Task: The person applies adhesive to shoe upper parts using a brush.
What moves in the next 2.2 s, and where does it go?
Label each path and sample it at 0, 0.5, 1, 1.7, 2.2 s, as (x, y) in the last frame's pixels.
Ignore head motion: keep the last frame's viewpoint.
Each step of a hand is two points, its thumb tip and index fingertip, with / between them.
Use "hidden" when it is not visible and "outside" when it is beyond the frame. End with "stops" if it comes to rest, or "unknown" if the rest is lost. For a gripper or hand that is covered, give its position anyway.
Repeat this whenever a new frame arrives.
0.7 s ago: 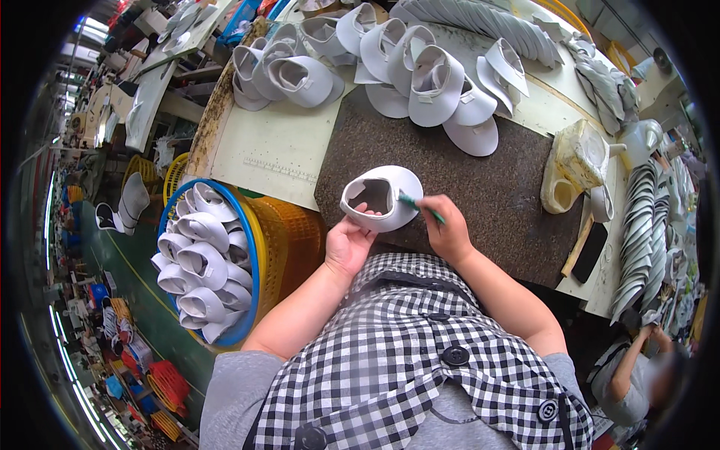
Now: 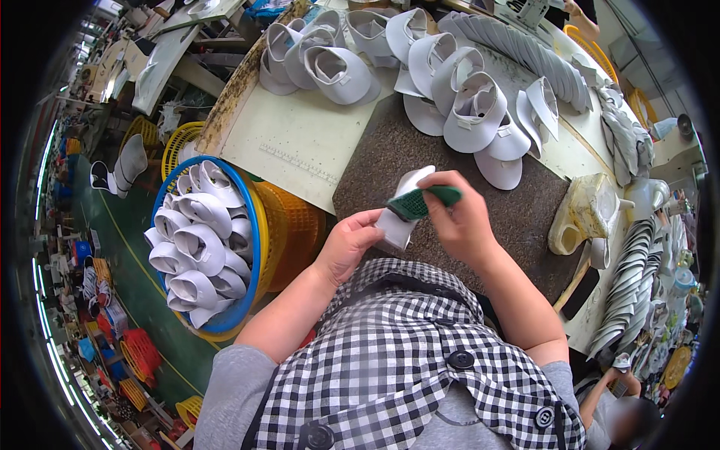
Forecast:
white shoe upper: (403, 211) (392, 205) (382, 202) (216, 287) (229, 287)
green brush: (423, 201) (442, 172) (418, 166) (425, 193) (434, 187)
left hand: (383, 229)/(395, 211) (372, 231)/(381, 213) (350, 227)/(363, 210) (217, 287)/(201, 271) (237, 248)/(214, 224)
right hand: (436, 192)/(435, 178) (442, 169)/(442, 160) (422, 172)/(418, 162) (433, 190)/(430, 180) (440, 185)/(442, 176)

